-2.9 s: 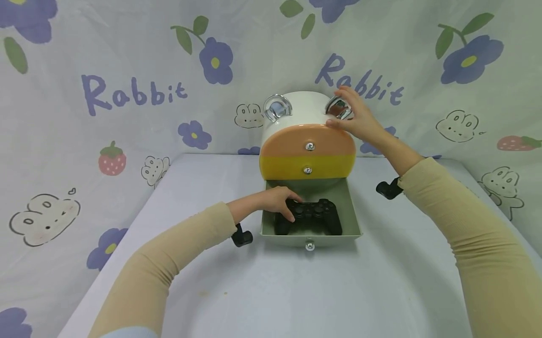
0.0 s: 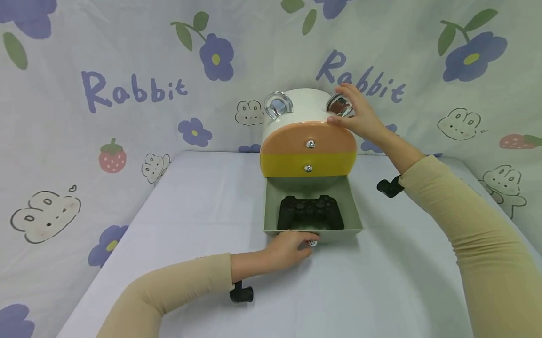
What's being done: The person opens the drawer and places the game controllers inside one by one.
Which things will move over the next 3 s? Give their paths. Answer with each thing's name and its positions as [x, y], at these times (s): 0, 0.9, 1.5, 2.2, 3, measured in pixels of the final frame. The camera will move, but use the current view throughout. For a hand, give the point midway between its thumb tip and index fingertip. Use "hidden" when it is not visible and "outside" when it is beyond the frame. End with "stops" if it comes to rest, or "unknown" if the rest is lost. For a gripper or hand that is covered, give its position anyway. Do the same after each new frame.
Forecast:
green drawer with silver knob: [313, 237] [310, 216] [309, 200] [308, 187] [308, 184]
left hand: [308, 247] [305, 224] [305, 207] [304, 194] [303, 190]

